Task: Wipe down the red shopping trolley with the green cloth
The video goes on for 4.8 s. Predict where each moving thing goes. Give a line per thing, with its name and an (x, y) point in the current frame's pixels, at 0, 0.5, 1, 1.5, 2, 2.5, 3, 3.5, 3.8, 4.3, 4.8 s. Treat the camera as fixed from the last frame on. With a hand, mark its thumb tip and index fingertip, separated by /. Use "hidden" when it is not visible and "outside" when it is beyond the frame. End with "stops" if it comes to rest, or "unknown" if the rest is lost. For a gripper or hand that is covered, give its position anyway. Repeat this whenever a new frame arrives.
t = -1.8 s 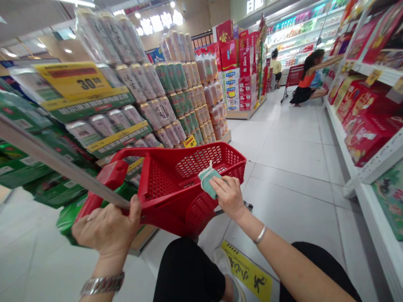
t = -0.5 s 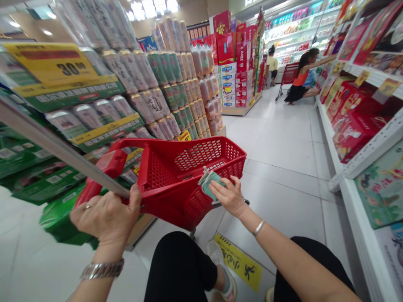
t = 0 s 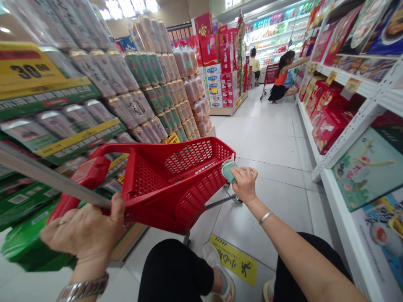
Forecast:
red shopping trolley: (167, 185) (169, 182) (172, 182) (175, 185) (187, 180) (189, 178) (187, 178) (197, 168) (201, 167) (199, 166) (201, 160)
green cloth: (229, 171) (172, 218) (229, 176) (193, 174) (183, 184) (235, 159) (239, 154) (188, 182) (223, 163) (235, 157) (196, 184)
left hand: (120, 196)/(96, 219) (118, 197)/(96, 218) (121, 197)/(100, 215) (128, 197)/(105, 216) (140, 191)/(124, 208) (142, 188)/(121, 205) (142, 187)/(122, 204) (166, 178)/(155, 189) (180, 175)/(165, 181) (162, 189)/(150, 185) (171, 181)/(155, 190)
right hand: (236, 178)/(229, 171) (175, 224)/(171, 225) (235, 180)/(228, 177) (201, 183)/(195, 173) (194, 186)/(184, 181) (244, 166)/(235, 158) (244, 160)/(241, 152) (200, 188)/(190, 182) (231, 169)/(222, 163) (241, 164)/(236, 155) (204, 193)/(196, 190)

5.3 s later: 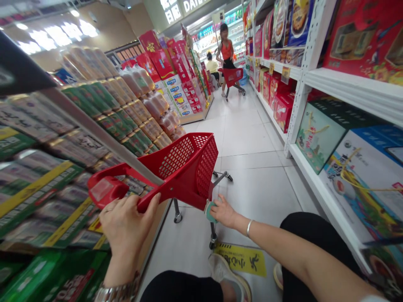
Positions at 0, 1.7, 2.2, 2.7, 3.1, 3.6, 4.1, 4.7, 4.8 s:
red shopping trolley: (176, 172) (189, 181) (192, 180) (194, 179) (194, 180) (189, 179) (193, 182) (200, 192) (204, 192)
green cloth: (210, 211) (244, 149) (210, 169) (215, 187) (253, 193) (220, 190) (250, 187) (223, 191) (200, 200)
left hand: (157, 196)/(140, 214) (110, 210)/(116, 214) unknown
right hand: (213, 209)/(214, 214) (254, 153)/(246, 153) (221, 170)/(213, 167) (220, 188)/(218, 190) (268, 194)/(252, 193) (235, 194)/(220, 189) (265, 193)/(250, 185) (238, 200)/(224, 189) (216, 207)/(201, 196)

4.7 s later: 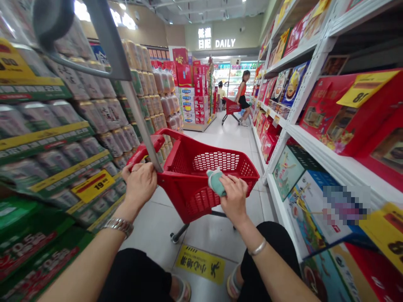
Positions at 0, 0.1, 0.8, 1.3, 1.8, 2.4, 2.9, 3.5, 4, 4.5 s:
red shopping trolley: (198, 179) (202, 178) (205, 192) (208, 188) (205, 186) stops
green cloth: (217, 181) (201, 181) (240, 189) (253, 187) (195, 200) (244, 194) (186, 210) (199, 234) (188, 192) (244, 182)
left hand: (151, 169)/(153, 177) (157, 173)/(159, 180) (163, 187)/(166, 189) (171, 164)/(167, 152) (168, 164)/(165, 151) (167, 164)/(164, 148) (167, 164)/(164, 151) (168, 164)/(164, 151) (165, 167)/(164, 153) (165, 166)/(162, 151)
right hand: (226, 190)/(218, 179) (210, 190)/(202, 178) (250, 196)/(239, 188) (263, 198)/(255, 185) (204, 208)/(193, 205) (252, 201)/(241, 194) (197, 217)/(185, 213) (204, 238)/(198, 236) (203, 201)/(190, 190) (255, 189)/(245, 180)

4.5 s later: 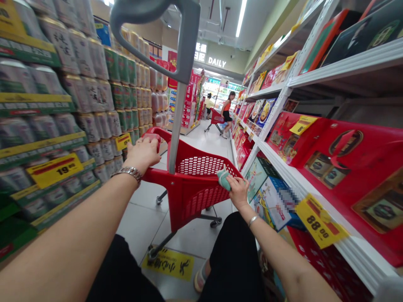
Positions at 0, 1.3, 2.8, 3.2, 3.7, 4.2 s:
green cloth: (224, 180) (232, 177) (236, 177) (188, 189) (230, 185) (189, 184)
right hand: (232, 186)/(225, 178) (240, 183)/(234, 178) (239, 182)/(233, 174) (198, 196)/(188, 191) (237, 191)/(230, 186) (197, 194)/(188, 185)

